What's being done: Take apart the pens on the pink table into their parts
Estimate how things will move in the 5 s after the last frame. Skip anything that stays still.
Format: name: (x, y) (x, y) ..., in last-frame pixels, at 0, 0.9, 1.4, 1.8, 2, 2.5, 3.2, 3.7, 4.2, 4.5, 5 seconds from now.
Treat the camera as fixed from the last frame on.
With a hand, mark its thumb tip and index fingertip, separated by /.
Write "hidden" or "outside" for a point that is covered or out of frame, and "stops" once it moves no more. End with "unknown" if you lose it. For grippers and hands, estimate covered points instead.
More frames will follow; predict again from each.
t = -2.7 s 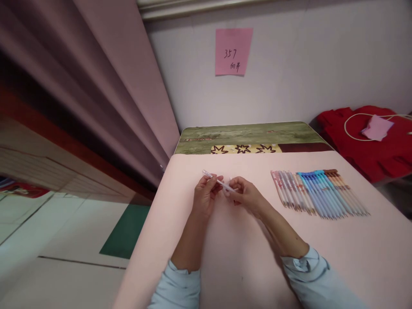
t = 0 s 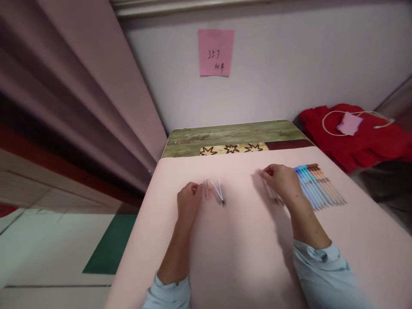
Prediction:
pink patterned pen: (266, 183) (231, 175) (206, 185) (207, 185) (207, 184) (207, 183) (206, 182) (200, 181) (204, 182) (203, 181) (201, 186)
left hand: (204, 185)/(202, 191) (206, 179)/(208, 177) (204, 181)/(207, 178) (207, 180)/(207, 179) (208, 180)/(207, 178) (207, 180)/(207, 178) (206, 179)/(206, 177) (197, 177)/(196, 177) (208, 179)/(205, 179) (206, 179)/(204, 180) (203, 184)/(200, 193)
right hand: (261, 173)/(264, 178) (231, 183)/(233, 189) (215, 189)/(212, 200) (215, 188)/(214, 198) (214, 190)/(216, 196) (216, 183)/(217, 195) (217, 185)/(217, 194) (218, 191)/(222, 196) (223, 185)/(225, 188) (222, 195)/(223, 200) (254, 176)/(258, 180)

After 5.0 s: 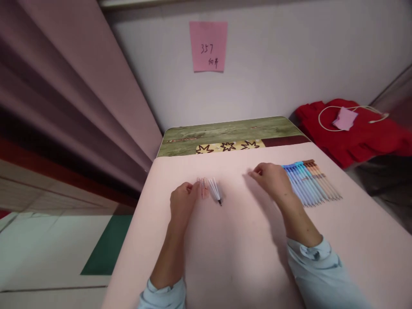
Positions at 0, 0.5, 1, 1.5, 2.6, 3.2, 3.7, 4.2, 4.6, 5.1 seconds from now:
pale lilac pen: (267, 180) (269, 177) (214, 187) (202, 186) (200, 182) (200, 181) (195, 181) (188, 178) (196, 181) (207, 187)
light pink pen: (264, 186) (264, 186) (264, 186) (264, 186) (264, 186) (264, 186) (264, 186) (264, 186) (259, 181) (256, 178)
pale pen grip section: hidden hidden hidden hidden hidden hidden hidden (222, 186) (232, 186) (247, 176)
left hand: (199, 184)/(197, 193) (196, 184)/(195, 189) (206, 180)/(208, 177) (206, 183)/(207, 181) (202, 178)/(201, 177) (202, 178)/(200, 177) (195, 177)/(193, 176) (199, 178)/(196, 178) (206, 181)/(201, 185) (215, 199)/(210, 207)
right hand: (251, 174)/(255, 178) (262, 182)/(267, 181) (215, 181)/(213, 191) (209, 193)/(207, 201) (210, 189)/(213, 195) (213, 184)/(213, 196) (212, 190)/(215, 197) (225, 184)/(227, 188) (235, 180)/(237, 188) (262, 184)/(265, 183)

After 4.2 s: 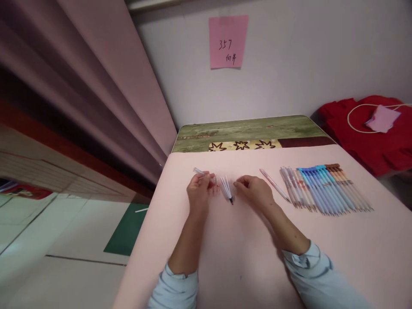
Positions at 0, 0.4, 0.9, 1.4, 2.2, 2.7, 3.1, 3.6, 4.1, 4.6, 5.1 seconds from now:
pale lilac pen: (202, 173) (210, 177) (219, 184) (220, 184) hidden hidden hidden hidden hidden hidden hidden
light pink pen: (274, 185) (272, 181) (270, 178) (259, 173) (223, 182) (223, 181) (222, 178) (221, 178) (218, 176) (209, 177) (206, 185)
pale pen grip section: (236, 183) (247, 184) (263, 175) stops
left hand: (212, 174)/(209, 174) (219, 177)/(213, 181) (227, 196)/(221, 203) (219, 182)/(212, 180) (223, 177)/(224, 175) (220, 175)/(219, 174) (220, 175)/(218, 174) (220, 174)/(218, 173) (218, 173)/(216, 172) (212, 179)/(209, 183) (208, 178)/(205, 180)
right hand: (238, 182)/(240, 186) (248, 178)/(250, 187) (277, 185)/(280, 184) (260, 175)/(261, 179) (227, 184)/(225, 195) (226, 182)/(225, 194) (225, 187)/(228, 192) (227, 184)/(232, 189) (229, 184)/(231, 194) (244, 178)/(243, 186) (234, 177)/(233, 184)

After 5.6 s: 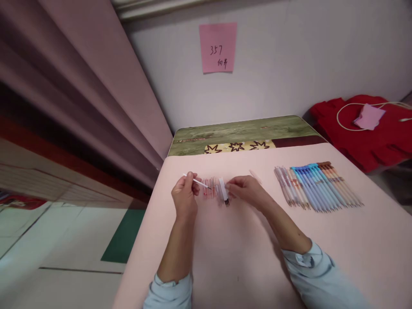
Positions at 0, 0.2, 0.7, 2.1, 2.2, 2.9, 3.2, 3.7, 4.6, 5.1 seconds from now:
greyish mauve pen: (281, 185) (281, 185) hidden (293, 184) (292, 186) (297, 189) (238, 219) (238, 226) (233, 221) (230, 218)
pale pen grip section: (255, 175) (253, 175) (251, 176) (240, 188) stops
white ink refill: (198, 182) (214, 190) (219, 191) hidden hidden hidden hidden hidden hidden hidden
left hand: (197, 173)/(200, 177) (214, 179)/(210, 177) (213, 180)/(210, 178) (206, 197)/(203, 192) (207, 197)/(204, 192) (210, 197)/(208, 193) (229, 206)/(230, 197) (230, 207)/(232, 204) (227, 204)/(227, 201) (226, 203)/(225, 199)
right hand: (226, 185)/(228, 192) (235, 179)/(237, 184) (253, 172)/(252, 178) (278, 185)/(281, 187) (284, 187)/(292, 187) (292, 182)/(296, 182) (242, 208)/(238, 214) (239, 218)/(231, 230) (239, 215)/(237, 224) (238, 216)/(235, 219)

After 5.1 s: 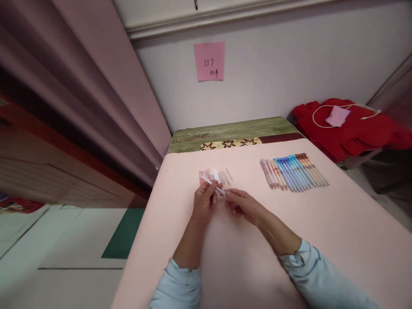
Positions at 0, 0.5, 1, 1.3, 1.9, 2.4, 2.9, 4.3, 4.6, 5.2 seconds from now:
greyish mauve pen: (217, 188) (218, 188) (206, 183) (193, 180) (193, 186) hidden hidden (198, 184) stops
pale pink pen: (266, 174) (266, 174) (266, 174) (266, 174) (266, 174) (266, 174) (266, 174) (266, 174) (266, 171) (237, 184)
white ink refill: hidden hidden hidden (232, 179) (232, 179) (206, 185) (210, 193) hidden hidden hidden
left hand: (216, 183)/(216, 182) (215, 183)/(216, 182) (207, 180)/(208, 182) (200, 182)/(196, 187) (194, 185)/(196, 184) (206, 181)/(206, 188) (210, 184)/(208, 185) (229, 181)/(225, 182) (224, 184)/(221, 183) (230, 182)/(228, 176)
right hand: (226, 193)/(224, 198) (227, 189)/(225, 201) (226, 193)/(225, 200) (237, 183)/(235, 188) (235, 186)/(232, 187) (231, 188)/(230, 188) (225, 177)/(228, 171) (260, 183)/(266, 181) (264, 181)/(270, 180) (243, 186)/(245, 190)

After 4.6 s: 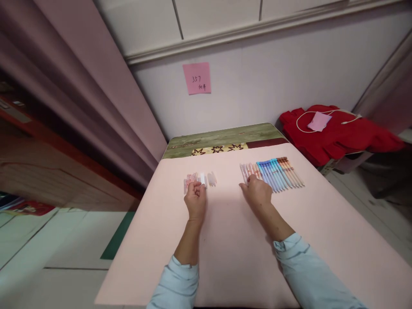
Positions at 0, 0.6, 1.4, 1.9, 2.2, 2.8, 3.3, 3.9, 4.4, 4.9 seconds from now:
pale pink pen: (243, 174) (211, 185) (209, 187) (205, 185) (204, 184) (203, 184) (200, 182) (183, 181) (183, 183) (187, 181)
pink pen grip section: hidden hidden hidden hidden hidden hidden hidden (214, 188) (215, 176) (215, 174)
left hand: (203, 186)/(201, 186) (206, 184)/(208, 179) (209, 185)/(213, 183) (206, 183)/(209, 184) (206, 184)/(208, 184) (205, 183)/(205, 186) (203, 182)/(203, 186) (185, 181)/(185, 183) (185, 181)/(187, 183) (191, 180)/(192, 182)
right hand: (243, 184)/(250, 183) (219, 188)/(222, 192) (216, 189)/(214, 199) (217, 185)/(212, 198) (213, 192)/(216, 193) (213, 193)/(216, 195) (213, 190)/(214, 196) (217, 189)/(219, 197) (222, 177)/(223, 181) (208, 188)/(210, 190)

